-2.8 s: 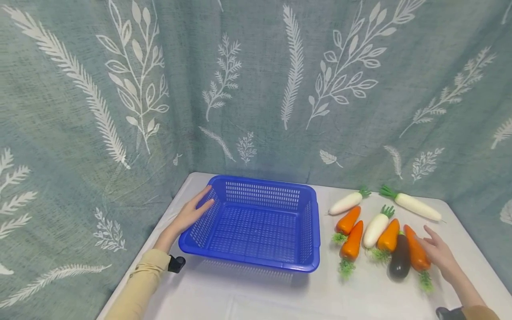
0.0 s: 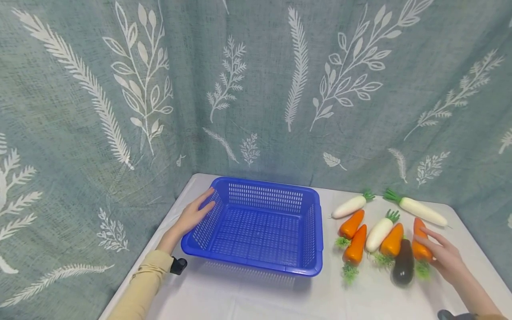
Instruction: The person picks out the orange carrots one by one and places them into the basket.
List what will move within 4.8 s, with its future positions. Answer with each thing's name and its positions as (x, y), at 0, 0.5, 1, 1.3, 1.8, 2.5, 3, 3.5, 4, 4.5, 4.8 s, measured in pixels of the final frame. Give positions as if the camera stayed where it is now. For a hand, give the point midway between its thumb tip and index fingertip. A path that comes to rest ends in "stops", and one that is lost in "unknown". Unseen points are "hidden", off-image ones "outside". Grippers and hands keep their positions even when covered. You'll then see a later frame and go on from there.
red-orange carrot: (421, 242) (410, 235) (392, 227) (383, 223) (367, 220) (345, 215) (328, 210) (311, 208) (294, 209) (283, 212) (273, 213)
right hand: (405, 228) (394, 221) (375, 213) (364, 211) (353, 207) (332, 203) (318, 200) (303, 198) (285, 200) (273, 202) (264, 204)

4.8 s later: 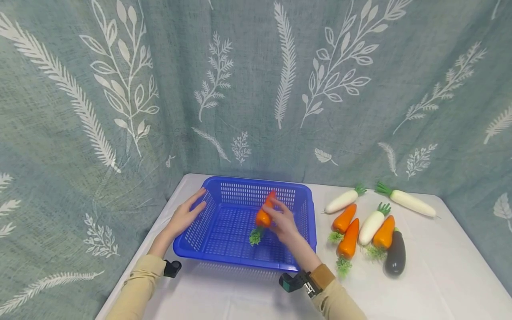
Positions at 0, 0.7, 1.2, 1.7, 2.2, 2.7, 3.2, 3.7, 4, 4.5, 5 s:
red-orange carrot: (266, 212) (263, 221) (262, 230) (259, 229) (256, 229) (252, 227) (254, 229) stops
right hand: (257, 202) (251, 213) (249, 221) (251, 221) (247, 224) (242, 225) (244, 222) (247, 219) (248, 218) (250, 216) (252, 213)

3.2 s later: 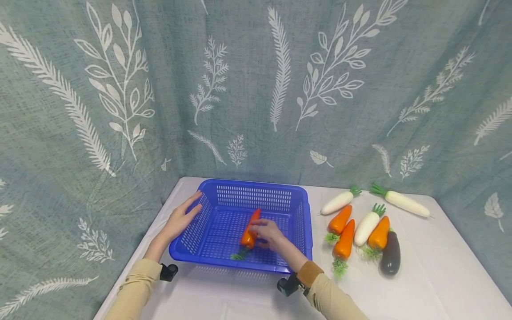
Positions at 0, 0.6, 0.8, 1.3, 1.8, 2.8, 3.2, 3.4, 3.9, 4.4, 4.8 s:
right hand: (241, 225) (244, 222) (244, 220) (246, 218) (248, 216) (267, 205) (283, 200) (293, 196) (321, 202) (346, 212) (362, 218)

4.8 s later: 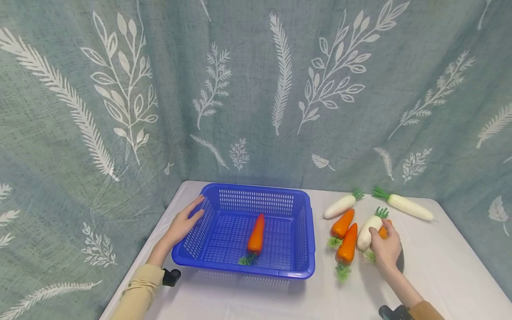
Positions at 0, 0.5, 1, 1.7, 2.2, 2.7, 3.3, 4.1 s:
right hand: (365, 222) (367, 225) (371, 231) (366, 232) (365, 232) (365, 232) (367, 231) (366, 227)

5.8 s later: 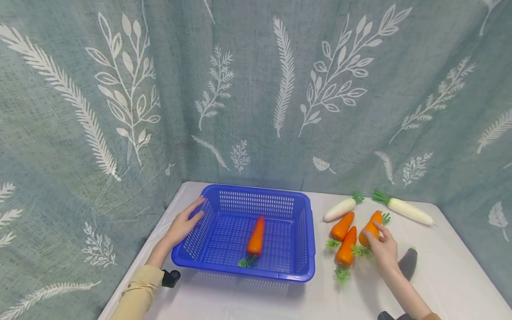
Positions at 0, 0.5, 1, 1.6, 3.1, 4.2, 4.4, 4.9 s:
light orange carrot: (370, 229) (364, 227) (355, 225) (336, 224) (305, 219) (282, 217) (281, 217) (275, 219)
right hand: (357, 224) (350, 223) (343, 220) (325, 219) (295, 215) (272, 213) (270, 213) (264, 216)

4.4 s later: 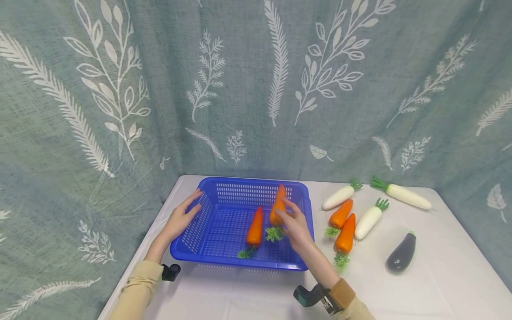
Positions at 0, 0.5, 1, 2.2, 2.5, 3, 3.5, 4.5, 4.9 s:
light orange carrot: (278, 207) (273, 209) (266, 216) (266, 226) stops
right hand: (268, 204) (262, 207) (254, 213) (254, 223) (256, 227) (257, 226) (257, 222) (258, 216) (256, 212)

